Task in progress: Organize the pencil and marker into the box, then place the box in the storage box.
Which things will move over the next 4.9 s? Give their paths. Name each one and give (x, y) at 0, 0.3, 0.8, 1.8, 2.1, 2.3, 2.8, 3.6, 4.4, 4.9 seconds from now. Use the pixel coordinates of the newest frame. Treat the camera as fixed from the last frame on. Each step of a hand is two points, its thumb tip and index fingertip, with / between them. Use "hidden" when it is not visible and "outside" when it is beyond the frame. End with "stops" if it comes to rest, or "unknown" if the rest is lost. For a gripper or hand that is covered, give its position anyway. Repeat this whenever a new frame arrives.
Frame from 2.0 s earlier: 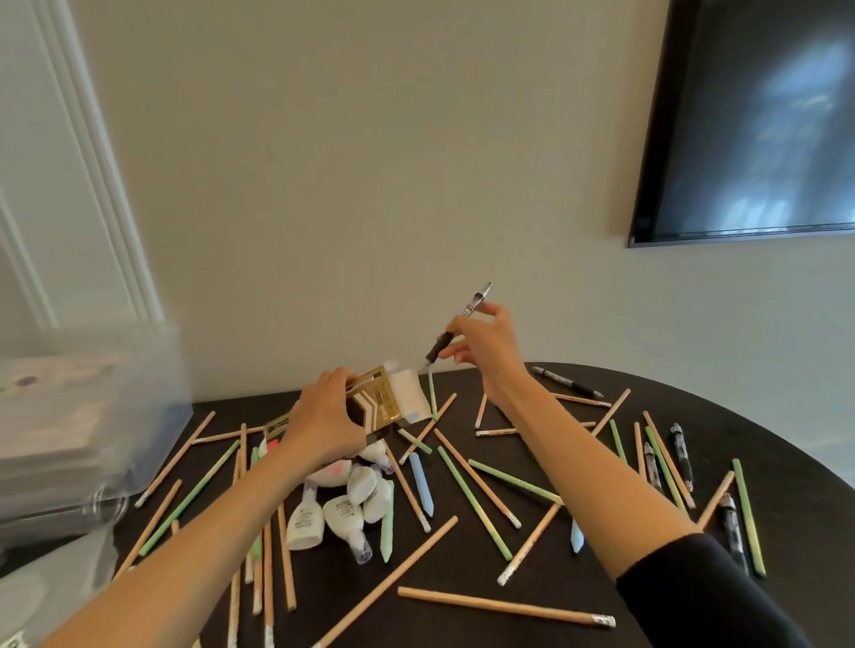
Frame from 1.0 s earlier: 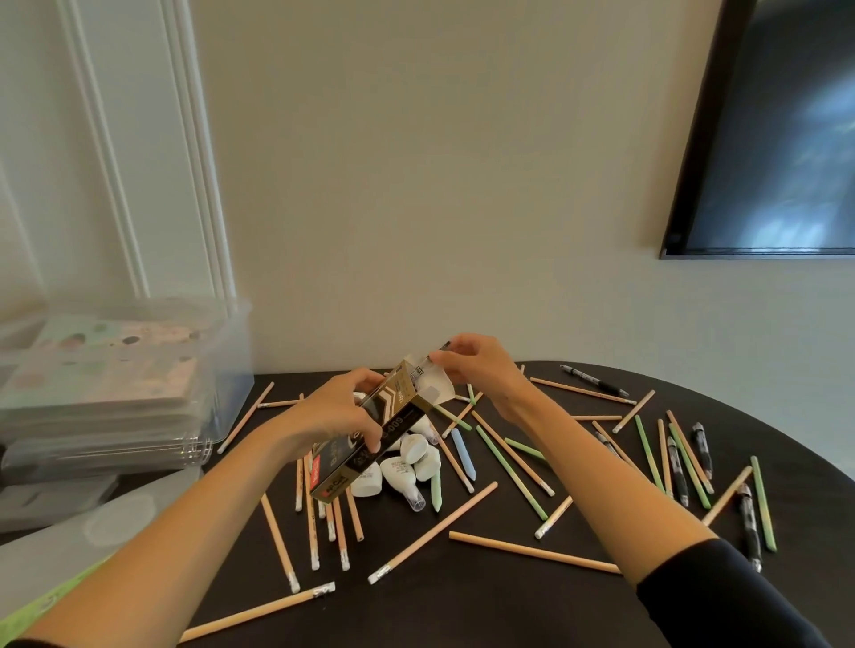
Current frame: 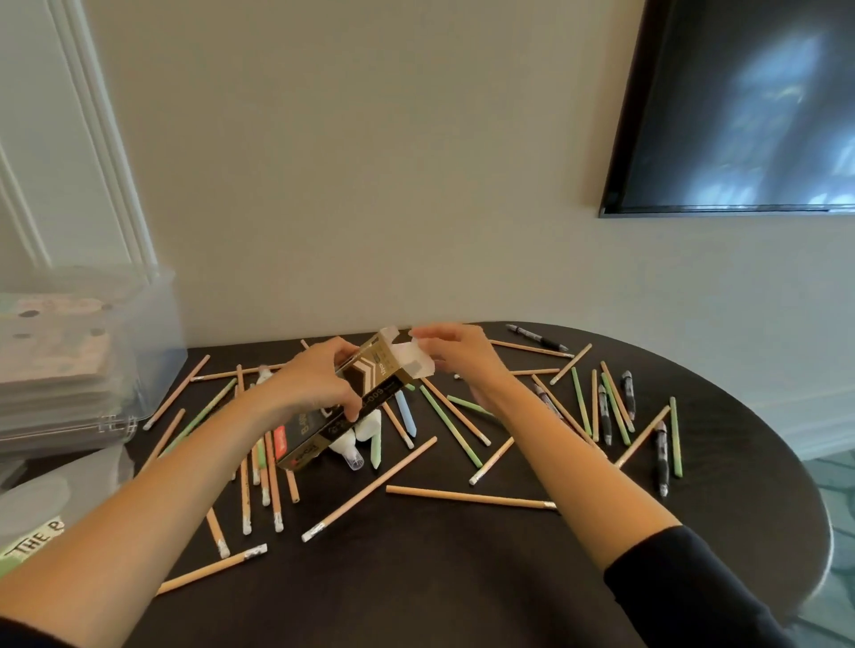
black and gold pen box: (341, 404) (387, 393) (400, 389) (337, 381) (324, 380) (312, 378) (338, 372) (460, 384) (458, 380) (403, 384)
black gel pen: (548, 401) (560, 415) (542, 377) (411, 306) (385, 323) (366, 335) hidden hidden hidden hidden
black gel pen: (661, 458) (661, 458) (661, 458) (661, 458) (661, 458) (661, 458) (661, 458) (663, 468) (597, 366) (492, 330)
left hand: (357, 414)/(366, 353) (403, 409)/(399, 349) (418, 404)/(408, 344) (355, 394)/(351, 329) (341, 392)/(336, 328) (328, 392)/(325, 328) (357, 395)/(352, 329) (479, 414)/(458, 352) (475, 408)/(458, 344) (422, 409)/(416, 343)
right hand: (419, 344)/(406, 334) (552, 397)/(564, 402) (547, 393)/(554, 395) (398, 291)/(395, 308) (380, 311)/(374, 321) (382, 326)/(375, 322) (400, 365)/(384, 367) (660, 437)/(675, 427) (583, 358)/(581, 365) (459, 341)/(458, 346)

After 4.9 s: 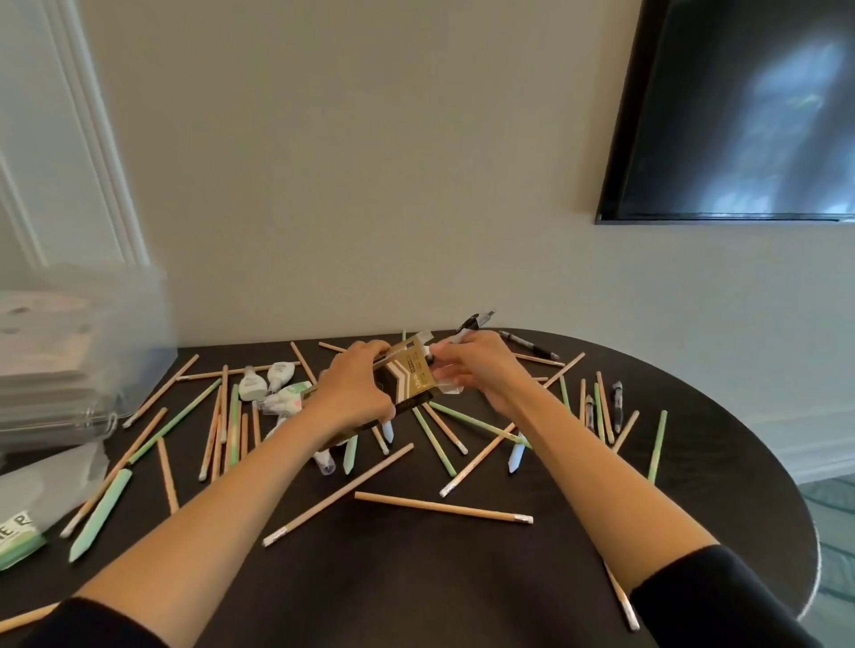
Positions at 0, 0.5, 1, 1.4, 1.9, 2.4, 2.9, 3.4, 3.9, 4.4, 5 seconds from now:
black and gold pen box: (374, 389) (357, 385) (367, 381) (401, 383) (424, 392) (423, 395) (405, 408) (385, 406) (376, 400) (405, 391) (429, 376)
black gel pen: (458, 335) (406, 353) hidden hidden hidden hidden hidden hidden hidden hidden hidden
black gel pen: (589, 414) (589, 414) (589, 414) (589, 414) (589, 414) (583, 424) (533, 336) (462, 339) (437, 356) (455, 343) hidden
left hand: (391, 415)/(389, 347) (373, 411)/(373, 348) (378, 408)/(379, 340) (412, 414)/(413, 349) (437, 423)/(433, 352) (436, 425)/(434, 354) (423, 422)/(420, 358) (402, 420)/(400, 355) (395, 420)/(396, 356) (420, 413)/(419, 346) (442, 400)/(437, 342)
right hand: (430, 345)/(429, 351) (415, 344)/(409, 359) (413, 366)/(405, 367) (511, 370)/(506, 374) (589, 425)/(598, 413) (578, 429)/(589, 428) (495, 344)/(489, 349) (472, 329)/(465, 334) (448, 360)/(443, 367) (463, 342)/(456, 341) (513, 356)/(501, 348)

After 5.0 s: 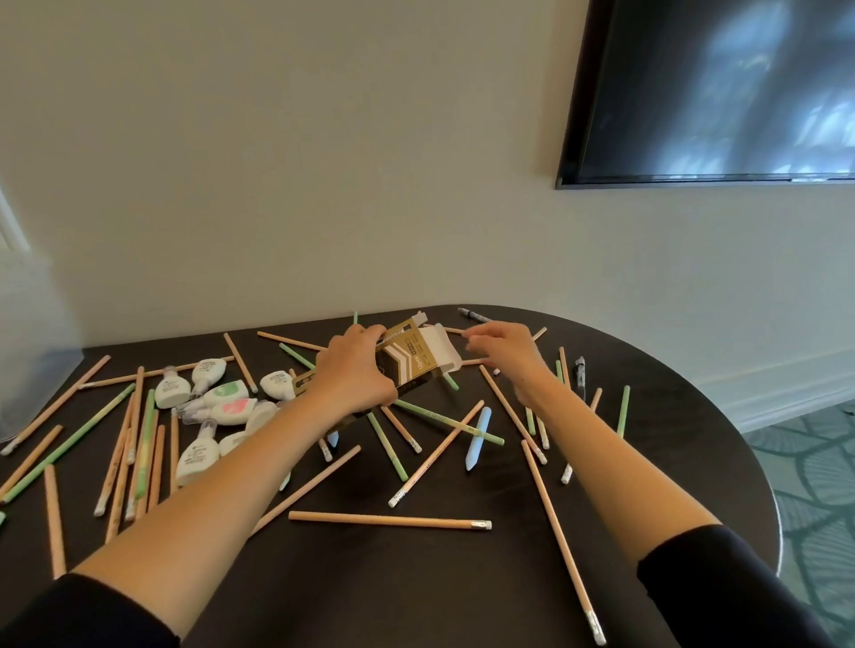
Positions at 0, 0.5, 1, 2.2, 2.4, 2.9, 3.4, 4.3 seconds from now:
black and gold pen box: (377, 367) (411, 358) (378, 373) (256, 381) (248, 387) (295, 353) (352, 310) (313, 334)
black gel pen: (580, 378) (575, 380) (475, 302) (271, 305) hidden hidden hidden hidden
black gel pen: (478, 318) (478, 318) (478, 318) (478, 318) (478, 318) (478, 318) (479, 315) (430, 266)
left hand: (392, 395)/(384, 328) (424, 384)/(412, 325) (390, 398)/(384, 332) (277, 403)/(278, 327) (269, 407)/(272, 326) (318, 373)/(316, 324) (363, 328)/(360, 291) (332, 347)/(326, 298)
right hand: (470, 339)/(456, 331) (575, 374)/(588, 378) (469, 302)/(466, 302) (305, 302)/(302, 312) (294, 331)/(291, 343) (387, 307)/(374, 302) (486, 319)/(495, 317) (425, 266)/(420, 270)

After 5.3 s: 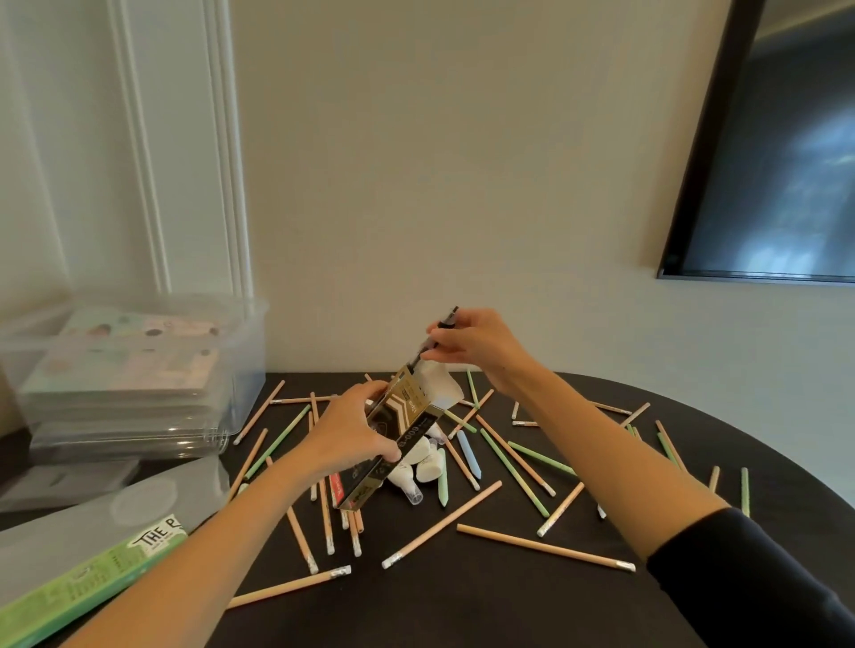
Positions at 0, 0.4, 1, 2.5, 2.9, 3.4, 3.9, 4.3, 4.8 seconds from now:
black and gold pen box: (387, 438) (398, 423) (390, 371) (402, 405) (407, 418) (397, 441) (386, 438) (387, 446) (399, 446)
black gel pen: (430, 342) (416, 335) (447, 297) (417, 344) hidden hidden hidden hidden hidden
left hand: (402, 451)/(400, 386) (405, 448)/(392, 385) (395, 406)/(373, 346) (410, 422)/(404, 363) (421, 427)/(399, 372) (425, 427)/(369, 377) (399, 422)/(353, 370) (397, 416)/(370, 386) (409, 412)/(381, 386)
right hand: (432, 335)/(428, 333) (411, 333)/(403, 332) (460, 278)/(452, 275) (407, 329)/(401, 332) (406, 337)/(403, 346) (424, 378)/(403, 389) (405, 371)/(398, 384) (408, 375)/(404, 379) (432, 379)/(411, 374)

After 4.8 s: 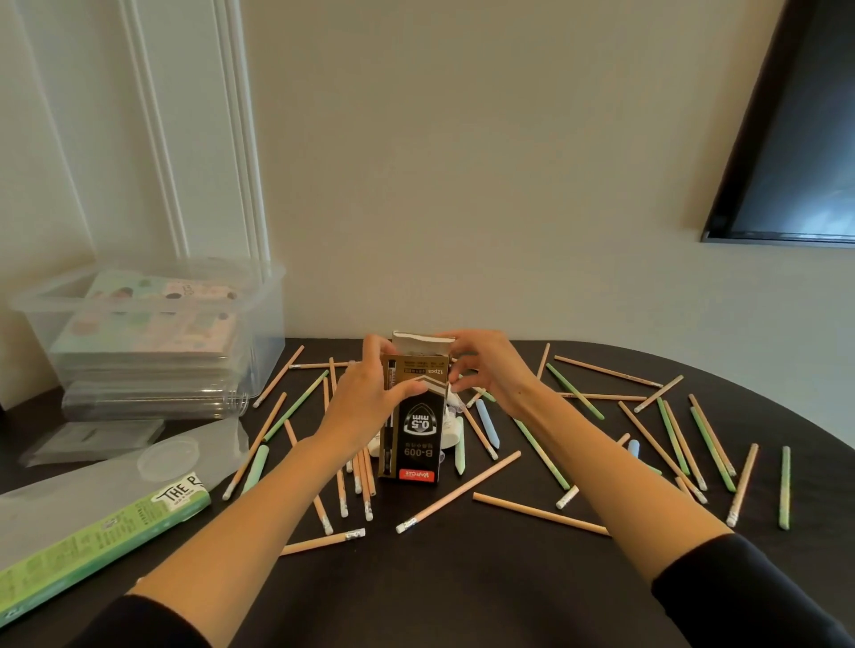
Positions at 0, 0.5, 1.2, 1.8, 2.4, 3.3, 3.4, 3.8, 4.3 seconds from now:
black and gold pen box: (414, 413) (414, 412) (414, 415) (418, 414) (324, 284) (250, 237) (228, 242) (196, 278) (201, 295)
left hand: (425, 379)/(397, 351) (423, 378)/(392, 350) (424, 378)/(399, 349) (425, 400)/(416, 367) (313, 340)/(296, 280) (197, 299)/(192, 299) (189, 300)/(183, 303) (196, 306)/(176, 301) (172, 290)/(191, 246)
right hand: (449, 345)/(428, 340) (431, 342)/(419, 335) (427, 359)/(412, 337) (431, 356)/(424, 344) (373, 266)/(390, 243) (282, 244)/(295, 242) (262, 246)/(278, 241) (240, 281)/(234, 266) (238, 292)/(227, 284)

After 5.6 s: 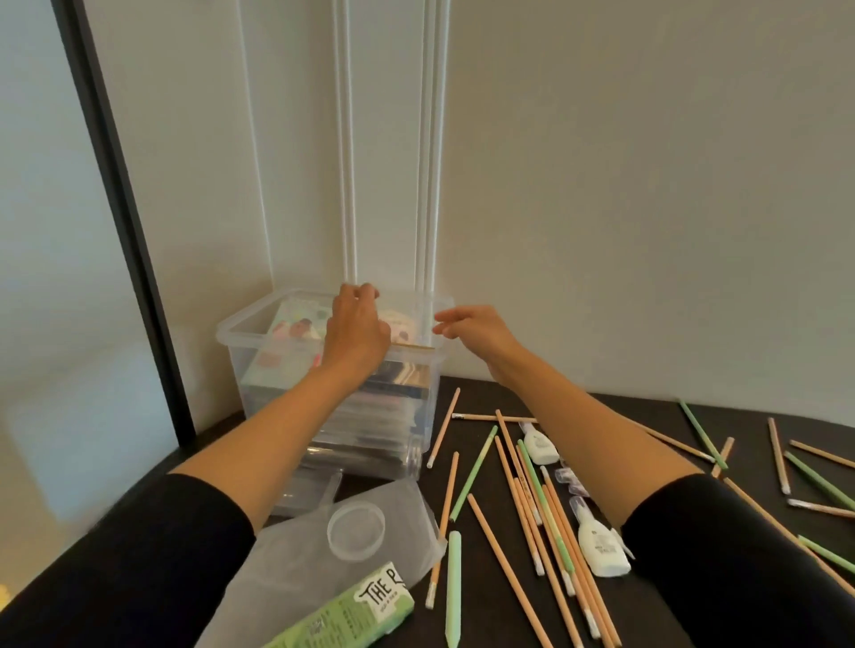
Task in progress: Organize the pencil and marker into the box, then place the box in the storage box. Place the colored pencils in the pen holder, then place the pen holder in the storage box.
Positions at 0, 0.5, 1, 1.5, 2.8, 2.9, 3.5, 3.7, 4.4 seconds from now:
small clear plastic case: (302, 490) (302, 490) (302, 490) (274, 476) (585, 522) (598, 514) (474, 465) (451, 457) (523, 483)
pastel green marker: (454, 588) (454, 588) (454, 588) (454, 588) (454, 588) (454, 588) (454, 588) (454, 588) (592, 484)
left hand: (374, 318)/(373, 292) (409, 468)/(407, 452) (325, 496)/(322, 486) (370, 472)/(338, 448) (590, 570)/(579, 481) (604, 558)/(591, 468) (491, 493)/(469, 422) (468, 487)/(444, 420) (531, 513)/(530, 442)
right hand: (445, 332)/(432, 319) (515, 476)/(508, 441) (441, 500)/(434, 472) (438, 489)/(429, 465) (632, 516)/(630, 520) (617, 516)/(610, 515) (510, 539)/(495, 527) (449, 569)/(457, 558) (600, 481)/(581, 481)

